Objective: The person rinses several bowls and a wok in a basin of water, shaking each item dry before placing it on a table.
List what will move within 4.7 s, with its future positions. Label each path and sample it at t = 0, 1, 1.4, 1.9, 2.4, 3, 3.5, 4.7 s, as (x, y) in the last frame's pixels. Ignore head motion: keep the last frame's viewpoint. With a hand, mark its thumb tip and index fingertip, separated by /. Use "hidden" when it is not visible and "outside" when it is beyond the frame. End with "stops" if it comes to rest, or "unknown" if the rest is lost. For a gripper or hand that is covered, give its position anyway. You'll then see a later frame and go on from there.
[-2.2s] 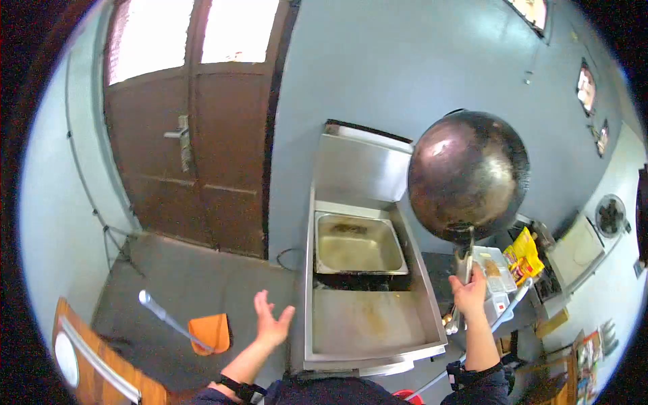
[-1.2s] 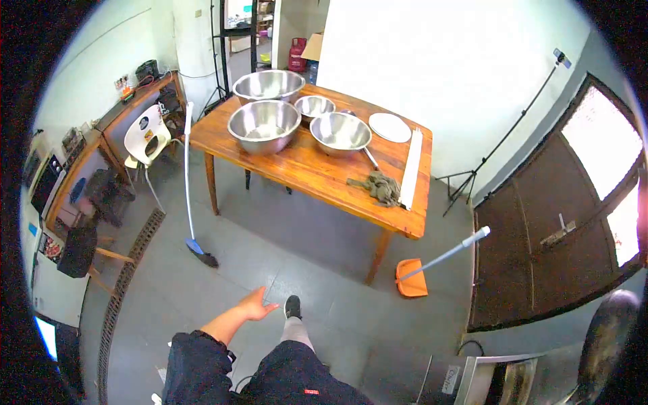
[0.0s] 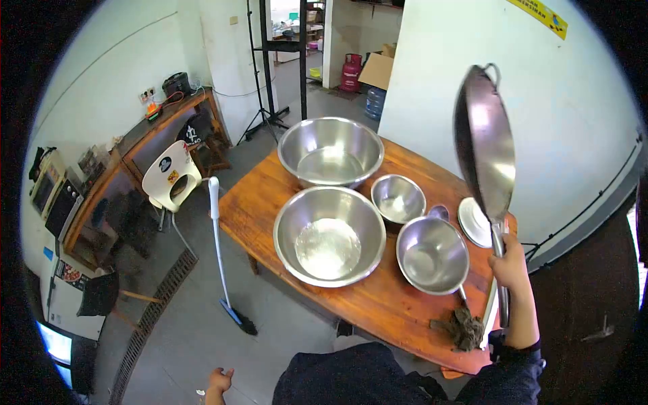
dark wok with long steel handle: (485, 145) (335, 151) (334, 156) (335, 156) (333, 154) (335, 145) stops
left hand: (232, 372)/(220, 369) (201, 315)/(196, 319) (202, 319)/(198, 323) (205, 333)/(207, 330) (211, 335)/(209, 336) (201, 338)/(196, 342) outside outside
right hand: (496, 257)/(499, 244) (348, 183)/(355, 177) (346, 187)/(353, 180) (345, 188)/(355, 181) (335, 191)/(350, 186) (367, 178)/(387, 155) (327, 321)/(337, 308) (164, 298)/(163, 295)

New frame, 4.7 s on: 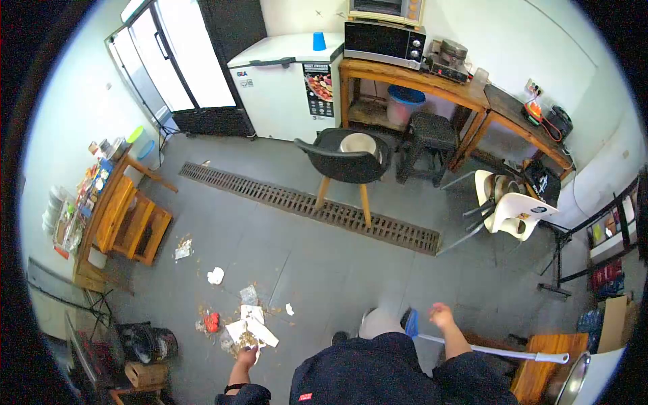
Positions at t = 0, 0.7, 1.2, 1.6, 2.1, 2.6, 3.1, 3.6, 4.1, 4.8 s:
deep stainless steel bowl: (359, 148) (359, 148) (361, 149) (359, 146) (349, 107) (300, 143) (271, 314) outside hidden hidden
left hand: (258, 347)/(250, 348) (313, 127)/(305, 119) (305, 131)/(295, 128) (274, 169)/(263, 170) (264, 283)/(250, 292) (363, 382)/(358, 395) (428, 402)/(435, 398) outside unknown
right hand: (432, 312)/(432, 305) (394, 160)/(394, 160) (381, 155)/(382, 157) (379, 151)/(379, 154) (369, 104)/(366, 111) (327, 96)/(320, 104) (242, 308)/(250, 296) outside unknown

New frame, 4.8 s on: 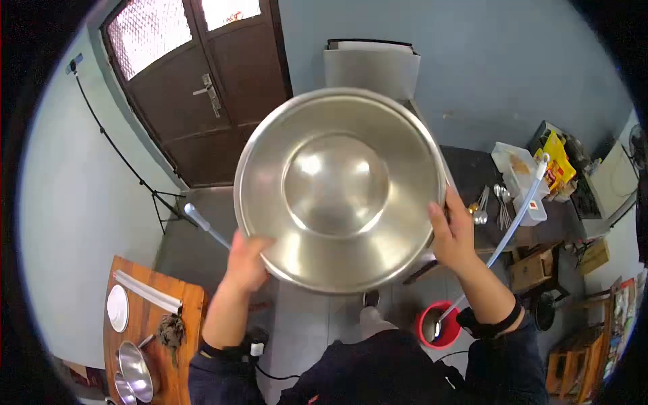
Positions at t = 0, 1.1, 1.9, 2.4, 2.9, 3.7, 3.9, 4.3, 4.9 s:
deep stainless steel bowl: (340, 190) (383, 100) (379, 126) stops
left hand: (268, 243)/(267, 224) (369, 99)/(387, 91) (366, 120)/(378, 112) (349, 124)/(351, 122) (368, 116)/(368, 112) (362, 118)/(359, 116) (373, 113)/(372, 108) (358, 115)/(358, 112) (359, 119)/(359, 113)
right hand: (432, 206)/(430, 186) (404, 98)/(403, 90) (396, 123)/(394, 118) (397, 127)/(396, 123) (389, 118)/(386, 114) (405, 124)/(405, 123) (398, 120)/(399, 119) (395, 121)/(394, 118) (393, 121)/(395, 116)

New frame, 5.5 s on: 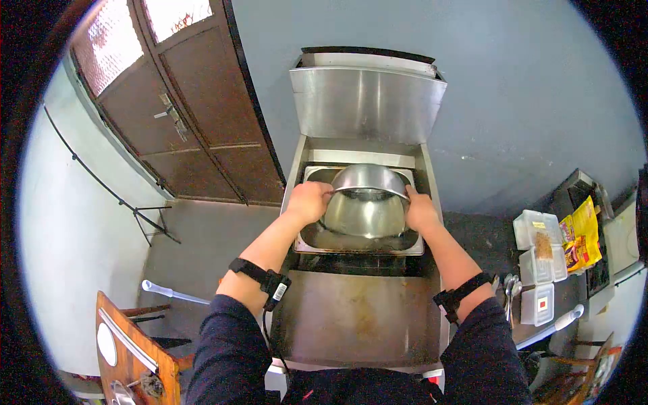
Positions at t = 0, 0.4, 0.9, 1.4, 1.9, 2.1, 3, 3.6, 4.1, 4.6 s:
deep stainless steel bowl: (368, 200) (375, 173) (408, 127) (453, 71) (418, 96) (387, 143) (400, 144) (359, 118) outside (116, 390)
left hand: (328, 196)/(330, 190) (325, 184)/(329, 177) (303, 174)/(321, 162) (280, 144)/(300, 129) (292, 146)/(286, 114) (274, 228)/(255, 191) (245, 352)/(235, 335) (208, 398)/(191, 384) outside outside
right hand: (409, 207)/(409, 187) (423, 192)/(426, 163) (476, 165)/(483, 124) (516, 135)/(536, 85) (481, 143)/(497, 101) (445, 166)/(454, 144) (446, 175)/(443, 170) (419, 162)/(413, 157) outside (130, 393)/(134, 394)

